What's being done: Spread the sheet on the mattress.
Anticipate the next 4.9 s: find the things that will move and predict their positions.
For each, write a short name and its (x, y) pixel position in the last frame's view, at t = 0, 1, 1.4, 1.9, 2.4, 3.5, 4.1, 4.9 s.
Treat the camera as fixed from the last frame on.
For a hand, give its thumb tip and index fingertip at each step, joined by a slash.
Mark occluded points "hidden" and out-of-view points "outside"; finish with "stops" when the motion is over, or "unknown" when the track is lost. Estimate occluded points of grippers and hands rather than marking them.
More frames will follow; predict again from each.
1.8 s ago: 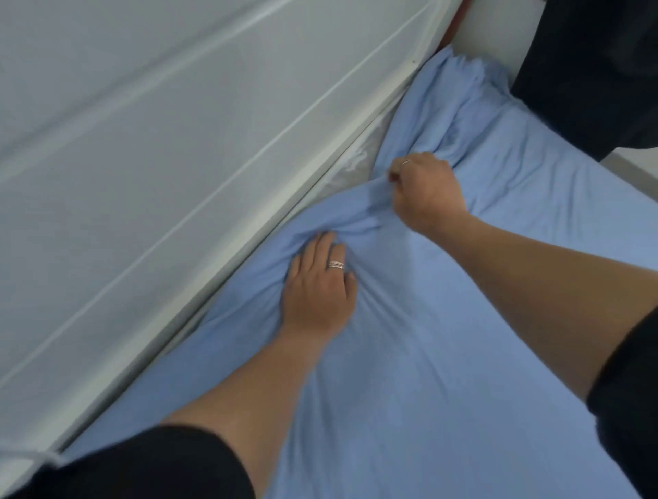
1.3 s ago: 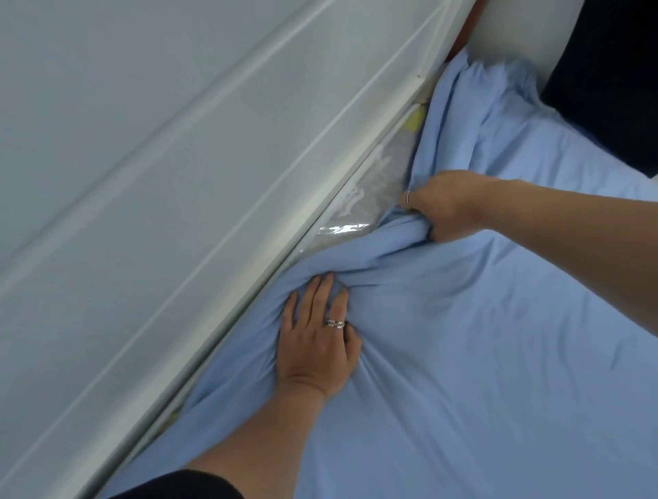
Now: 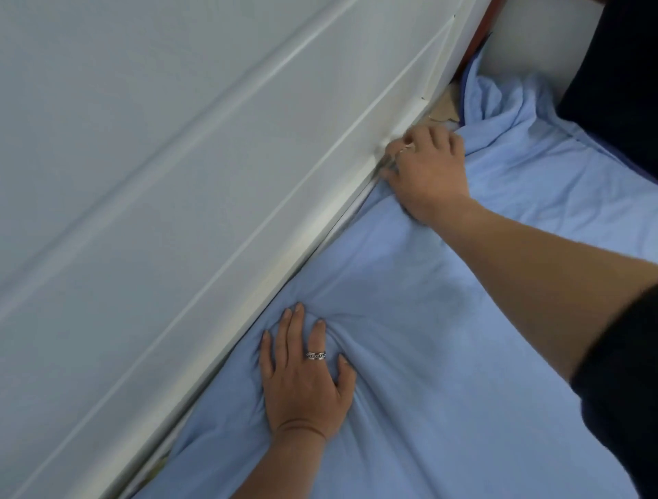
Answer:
light blue bed sheet: (452, 329) (473, 318) (474, 317) (440, 302) (494, 310) (568, 188) (544, 168) (534, 177)
left hand: (338, 359)/(318, 326) (339, 360)/(320, 326) (339, 361)/(322, 326) (341, 359)/(320, 325) (446, 285)/(450, 262) (440, 243)/(439, 202) stops
right hand: (392, 169)/(398, 158) (387, 209)/(401, 187) (469, 212)/(477, 207) (464, 215)/(469, 188) (472, 225)/(485, 194) (538, 39)/(538, 41) (508, 30)/(501, 35) unknown

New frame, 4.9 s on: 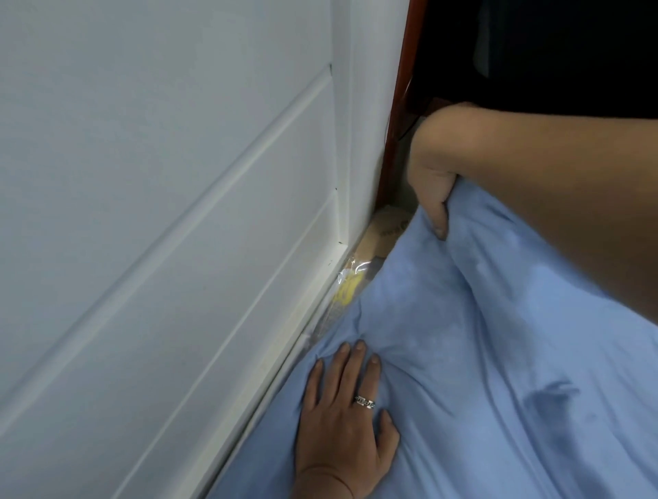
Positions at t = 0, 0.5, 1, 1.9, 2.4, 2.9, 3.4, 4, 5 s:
light blue bed sheet: (467, 373) (466, 369) (454, 372) (452, 370) (451, 376) (439, 369) (439, 396) (416, 439) (445, 441)
left hand: (387, 422)/(378, 361) (386, 425)/(377, 365) (389, 427)/(379, 366) (385, 426)/(378, 362) (387, 424)/(378, 363) (385, 420)/(374, 357) (385, 415)/(375, 361) (305, 467)/(305, 399) (306, 462)/(305, 401)

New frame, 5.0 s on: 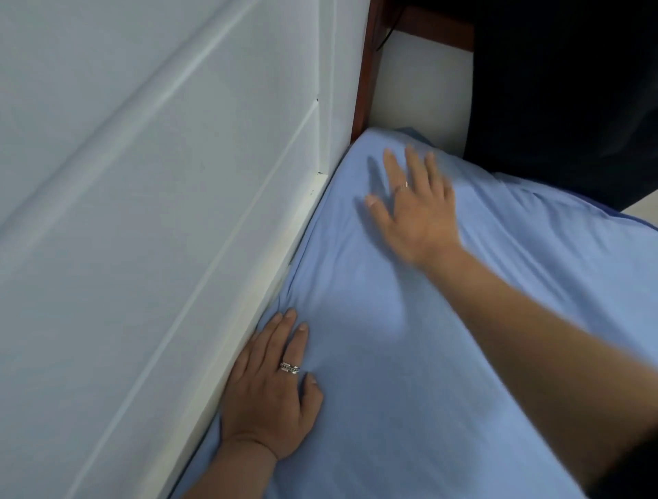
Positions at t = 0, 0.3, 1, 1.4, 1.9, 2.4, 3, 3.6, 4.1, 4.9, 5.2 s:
light blue bed sheet: (432, 340) (471, 313) (404, 448) (373, 470) outside outside outside outside outside outside outside
left hand: (308, 376)/(300, 326) (306, 379)/(299, 327) (308, 381)/(302, 332) outside outside outside outside outside outside outside outside
right hand: (369, 196)/(391, 155) (386, 351)/(409, 308) (386, 348)/(411, 304) (386, 348)/(411, 304) (339, 395)/(350, 367) (268, 432)/(258, 427) outside/(281, 441) outside outside outside outside

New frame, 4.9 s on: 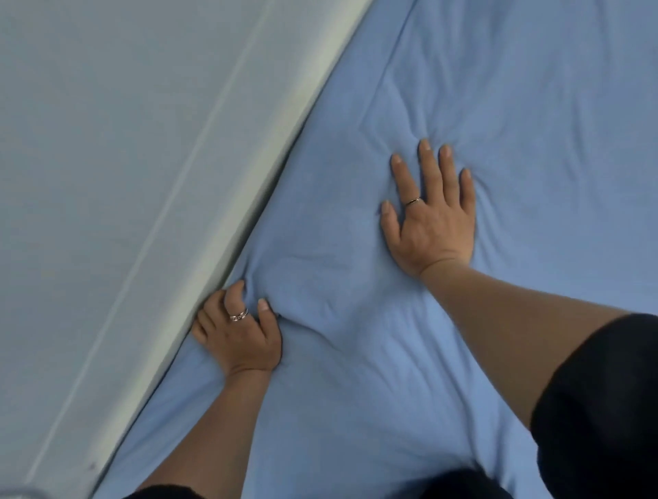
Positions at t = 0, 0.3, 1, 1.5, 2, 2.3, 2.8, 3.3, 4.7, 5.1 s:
light blue bed sheet: (411, 288) (404, 288) (388, 290) (343, 352) (298, 477) (280, 497) outside outside outside outside
left hand: (258, 297)/(239, 284) (254, 301)/(236, 288) (176, 345)/(171, 357) (183, 387)/(168, 384) (123, 480)/(120, 480) outside/(115, 496) outside outside outside outside
right hand: (388, 203)/(403, 157) (390, 202)/(407, 156) (393, 201)/(410, 155) (388, 203)/(408, 155) (193, 412)/(180, 382) (152, 434)/(144, 418) (121, 460)/(116, 428) outside outside outside

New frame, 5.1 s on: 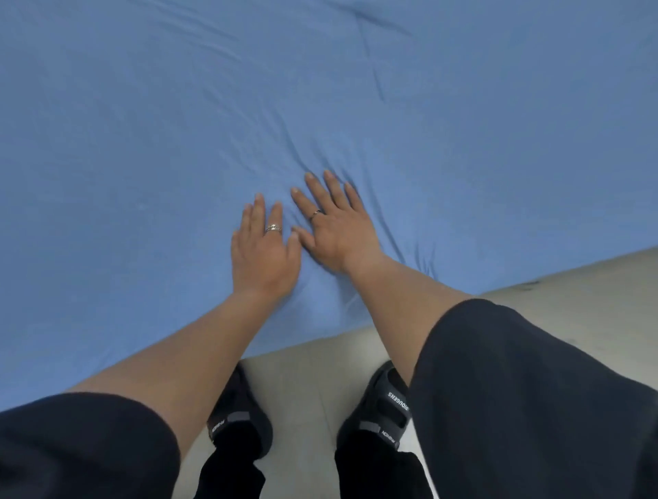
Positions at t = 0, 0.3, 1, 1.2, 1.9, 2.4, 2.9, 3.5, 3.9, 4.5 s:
light blue bed sheet: (329, 154) (411, 128) (604, 39) (559, 51) outside outside outside outside outside outside
left hand: (291, 233)/(274, 204) (301, 261)/(269, 232) (452, 172)/(449, 131) (456, 154)/(444, 128) (591, 143)/(566, 113) outside outside outside outside outside
right hand: (298, 227)/(299, 190) (514, 209)/(534, 178) (503, 205)/(492, 173) (461, 173)/(460, 140) outside outside outside outside outside outside

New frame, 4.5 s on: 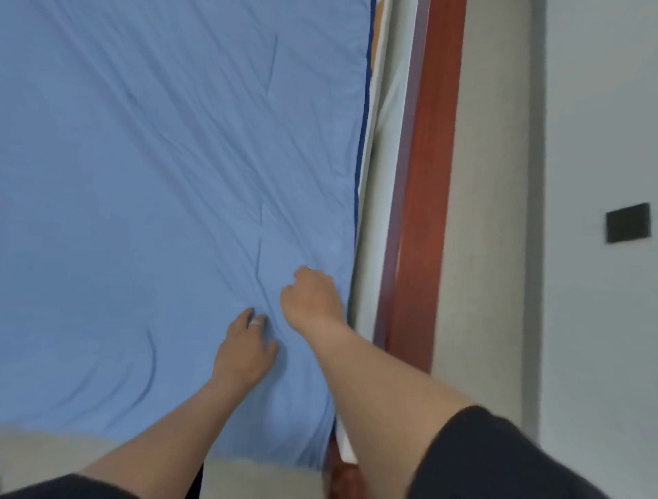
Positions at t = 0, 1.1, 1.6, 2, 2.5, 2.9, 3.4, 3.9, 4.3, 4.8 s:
light blue bed sheet: (175, 216) (175, 216) (200, 195) (201, 216) (202, 203) (192, 168) (219, 126) (231, 102) (233, 55) (251, 16)
left hand: (274, 343)/(261, 319) (323, 343)/(323, 341) (356, 269)/(341, 264) (346, 289)/(344, 281) (347, 276)/(349, 274) (349, 238)/(350, 239) (350, 150)/(340, 147) (367, 137)/(367, 138) (367, 81)/(361, 92) (368, 40)/(362, 41)
right hand: (298, 291)/(299, 282) (353, 257)/(367, 262) (353, 215)/(339, 220) (347, 214)/(336, 219) (347, 217)/(343, 226) (339, 159)/(336, 165) (365, 96)/(354, 102) (364, 92)/(363, 101) (367, 43)/(359, 46) outside/(362, 7)

